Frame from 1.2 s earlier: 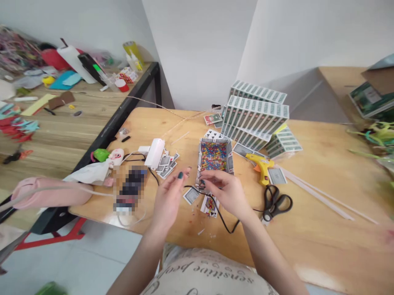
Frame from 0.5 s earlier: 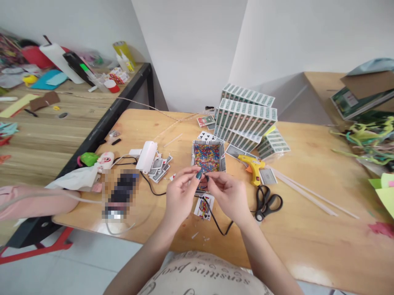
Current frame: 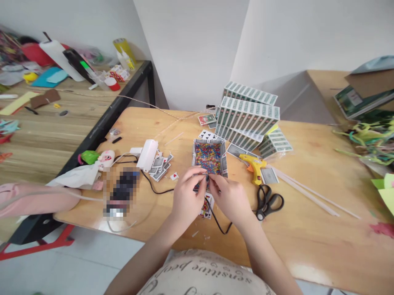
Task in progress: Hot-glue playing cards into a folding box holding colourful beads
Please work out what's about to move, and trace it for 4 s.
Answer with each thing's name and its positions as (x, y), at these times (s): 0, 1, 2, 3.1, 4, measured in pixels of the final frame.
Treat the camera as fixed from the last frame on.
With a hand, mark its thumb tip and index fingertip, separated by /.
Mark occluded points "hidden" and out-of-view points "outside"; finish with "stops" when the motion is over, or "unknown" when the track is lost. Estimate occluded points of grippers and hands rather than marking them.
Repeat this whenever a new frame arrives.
small folded playing-card strip: (207, 177) (219, 176) (217, 176) (214, 176) (216, 180)
left hand: (203, 179)/(209, 178) (217, 173)/(220, 176) (216, 172)/(222, 174) (214, 171)/(217, 174) (218, 176)/(218, 182)
right hand: (212, 182)/(207, 181) (221, 176)/(216, 180) (219, 178)/(217, 182) (222, 181)/(215, 181) (221, 184)/(221, 185)

